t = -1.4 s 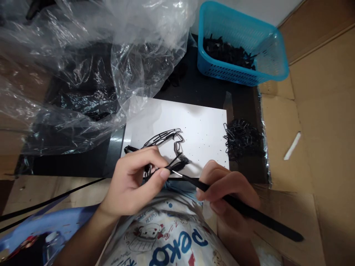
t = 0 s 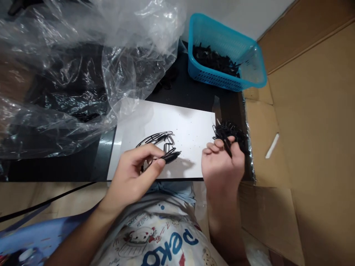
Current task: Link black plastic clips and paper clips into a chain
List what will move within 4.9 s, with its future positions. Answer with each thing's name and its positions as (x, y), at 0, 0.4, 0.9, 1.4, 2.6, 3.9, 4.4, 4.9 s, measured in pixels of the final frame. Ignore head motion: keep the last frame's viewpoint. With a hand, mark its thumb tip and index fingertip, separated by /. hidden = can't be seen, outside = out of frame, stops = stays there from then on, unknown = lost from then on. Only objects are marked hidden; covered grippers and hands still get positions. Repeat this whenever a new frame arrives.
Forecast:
black tweezers: (226, 143) (219, 124) (235, 120) (231, 208) (229, 212) hidden (221, 218) (222, 214)
chain of black plastic clips and paper clips: (162, 150) (168, 153) (164, 151) (162, 155) (161, 156) (164, 160) stops
left hand: (165, 159)/(166, 162) (190, 183)/(193, 190) (181, 162)/(181, 170) (167, 163)/(166, 172) (170, 167)/(168, 175) (173, 171)/(164, 181) (172, 172)/(164, 184) (172, 174)/(164, 181)
right hand: (233, 143)/(230, 142) (227, 122)/(225, 122) (246, 119)/(243, 117) (208, 193)/(201, 200) (204, 198)/(196, 206) unknown

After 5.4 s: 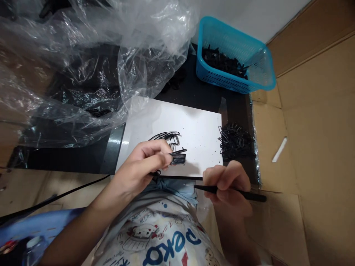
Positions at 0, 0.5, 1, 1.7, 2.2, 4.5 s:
black tweezers: (227, 192) (232, 197) (226, 169) (195, 143) stops
chain of black plastic clips and paper clips: (171, 151) (168, 151) (171, 146) (152, 152) (145, 154) (163, 172)
left hand: (174, 160)/(167, 168) (172, 157)/(167, 167) (174, 148)/(171, 157) (140, 149)/(132, 165) (149, 164)/(151, 149) (147, 172)/(140, 194)
right hand: (219, 190)/(223, 190) (212, 187)/(213, 189) (213, 160)/(210, 151) (162, 174)/(166, 166) (167, 156)/(168, 172) (199, 169)/(192, 169)

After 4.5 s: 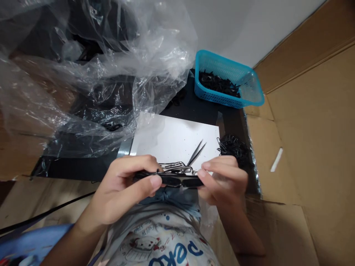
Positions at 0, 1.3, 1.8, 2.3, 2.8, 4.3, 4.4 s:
black tweezers: (192, 159) (270, 209) (237, 214) (242, 216) (204, 176) (235, 217) (236, 214)
chain of black plastic clips and paper clips: (172, 177) (173, 171) (174, 170) (174, 172) (178, 173) (173, 168) (172, 168)
left hand: (160, 176)/(154, 194) (173, 170)/(167, 187) (175, 171)/(171, 186) (174, 173)/(169, 191) (179, 174)/(174, 187) (174, 168)/(169, 183) (174, 168)/(169, 185)
right hand: (201, 174)/(195, 175) (245, 208)/(228, 195) (215, 196)/(206, 189) (207, 194)/(204, 189) (203, 170)/(207, 168) (205, 189)/(205, 188) (205, 187)/(206, 185)

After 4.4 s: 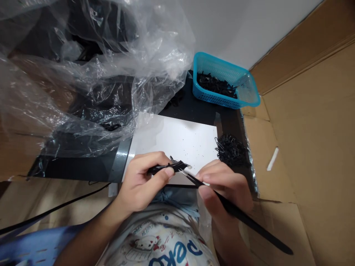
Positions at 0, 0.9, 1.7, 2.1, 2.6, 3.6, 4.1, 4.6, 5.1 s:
black tweezers: (232, 208) (225, 186) (212, 179) (231, 178) (220, 176) (220, 201) (216, 208) (230, 211) (210, 207)
chain of black plastic clips and paper clips: (171, 166) (174, 171) (162, 159) (172, 161) (162, 159) (177, 172) (178, 177) (176, 178) (168, 180)
left hand: (172, 166)/(167, 182) (174, 171)/(172, 183) (154, 153)/(156, 162) (175, 157)/(172, 169) (154, 155)/(147, 167) (176, 171)/(176, 172) (174, 171)/(171, 177) (162, 171)/(165, 175) (187, 190)/(178, 195)
right hand: (202, 184)/(203, 182) (217, 174)/(221, 178) (197, 166)/(196, 167) (214, 160)/(210, 154) (191, 164)/(198, 158) (204, 173)/(209, 188) (202, 183)/(199, 198) (204, 185)/(226, 197) (192, 180)/(191, 194)

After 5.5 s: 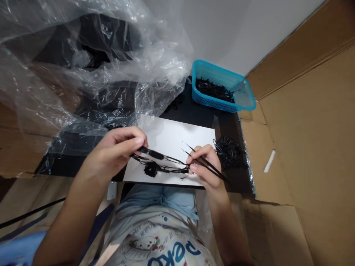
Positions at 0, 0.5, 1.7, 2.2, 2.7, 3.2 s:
black tweezers: (206, 163) (198, 155) (239, 202) (219, 213) (221, 202) (218, 219)
chain of black plastic clips and paper clips: (158, 162) (160, 158) (167, 165) (168, 168) (169, 174) (170, 172)
left hand: (148, 141)/(145, 149) (155, 163)/(154, 144) (171, 167)/(170, 183) (171, 171)/(170, 188) (175, 178)/(173, 195) (174, 176)/(173, 193)
right hand: (192, 168)/(194, 160) (178, 160)/(180, 146) (211, 181)/(207, 177) (191, 195)/(188, 196) (200, 189)/(203, 189) (199, 204)/(198, 204)

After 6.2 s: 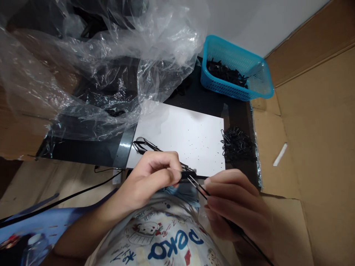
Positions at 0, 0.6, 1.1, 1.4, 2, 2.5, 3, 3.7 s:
black tweezers: hidden (228, 221) (214, 203) (224, 219) (215, 171) (232, 172) (229, 194) (209, 142)
chain of black plastic clips and paper clips: (169, 161) (166, 161) (166, 159) (166, 158) (166, 156) (171, 156) (162, 151) (176, 156)
left hand: (178, 174)/(174, 189) (180, 179)/(174, 192) (182, 173)/(177, 187) (181, 171)/(177, 187) (164, 156)/(160, 171) (171, 155)/(166, 170) (196, 160)/(192, 166) (178, 155)/(174, 168)

